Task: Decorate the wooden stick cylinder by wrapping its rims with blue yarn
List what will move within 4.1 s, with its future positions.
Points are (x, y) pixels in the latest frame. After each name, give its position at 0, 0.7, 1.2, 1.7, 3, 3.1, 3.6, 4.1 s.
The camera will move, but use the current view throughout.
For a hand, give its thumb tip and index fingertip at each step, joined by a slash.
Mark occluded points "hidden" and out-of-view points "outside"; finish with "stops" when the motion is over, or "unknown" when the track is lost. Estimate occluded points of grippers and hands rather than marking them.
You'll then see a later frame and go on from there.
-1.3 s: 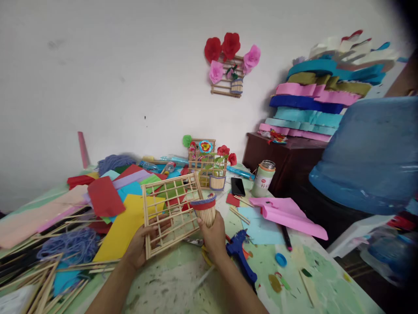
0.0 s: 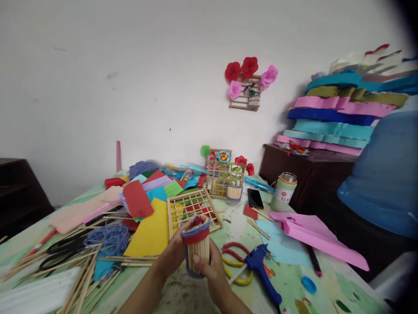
wooden stick cylinder with red band and blue yarn rims: (197, 249) (205, 235) (200, 253) (200, 255) (198, 246) (199, 245) (212, 241) (207, 239)
left hand: (179, 233)/(196, 218) (193, 224)/(198, 217) (193, 226)/(207, 225) (196, 229)/(212, 231) (192, 225)/(204, 227) (193, 225)/(204, 226) (207, 239)/(208, 231) (206, 240)/(203, 222)
right hand: (197, 256)/(196, 235) (197, 247)/(212, 231) (224, 231)/(212, 230) (226, 229)/(207, 230) (210, 236)/(207, 241) (210, 236)/(208, 241) (220, 232)/(217, 235) (200, 247)/(212, 227)

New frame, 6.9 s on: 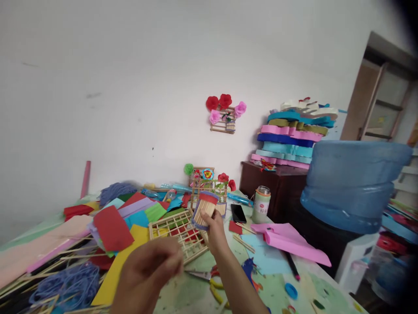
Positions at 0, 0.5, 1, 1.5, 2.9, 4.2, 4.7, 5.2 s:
wooden stick cylinder with red band and blue yarn rims: (204, 210) (208, 215) (211, 211) (217, 211) (213, 213) (207, 224) (208, 227) (211, 217)
left hand: (173, 250)/(174, 245) (195, 226)/(191, 221) unknown
right hand: (202, 211)/(205, 206) (205, 217)/(213, 203) (210, 212)/(214, 202) (219, 205)/(214, 202) (219, 207)/(212, 206) (220, 219)/(206, 223) (216, 218)/(203, 219) unknown

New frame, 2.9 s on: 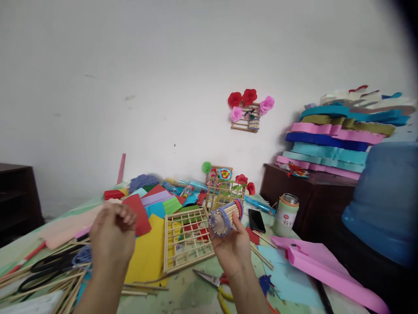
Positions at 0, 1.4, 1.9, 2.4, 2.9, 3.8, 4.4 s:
wooden stick cylinder with red band and blue yarn rims: (225, 217) (216, 228) (218, 232) (222, 221) (226, 214) (224, 212) (207, 217)
left hand: (123, 202)/(124, 218) (225, 275)/(222, 258) (225, 268)/(226, 275) (211, 294)/(225, 304) (198, 233)/(202, 230) (146, 205)/(145, 215) (200, 222)/(207, 219)
right hand: (232, 211)/(225, 209) (231, 225)/(216, 227) (227, 223)/(213, 222) unknown

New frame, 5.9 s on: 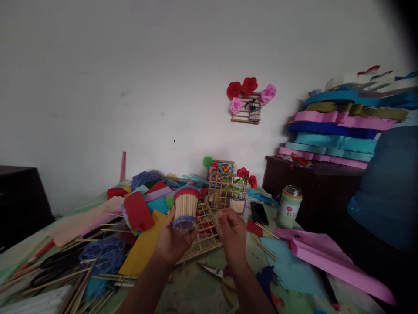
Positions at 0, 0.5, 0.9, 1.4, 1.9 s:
wooden stick cylinder with red band and blue yarn rims: (185, 208) (194, 208) (194, 211) (183, 207) (181, 206)
left hand: (180, 208)/(192, 206) (188, 212)/(203, 211) (188, 211)/(199, 210) (180, 209)/(191, 203) (173, 207)/(187, 203)
right hand: (220, 213)/(219, 223) (196, 228)/(192, 227) (204, 219)/(203, 225) (198, 225)/(201, 221) (216, 214)/(214, 221)

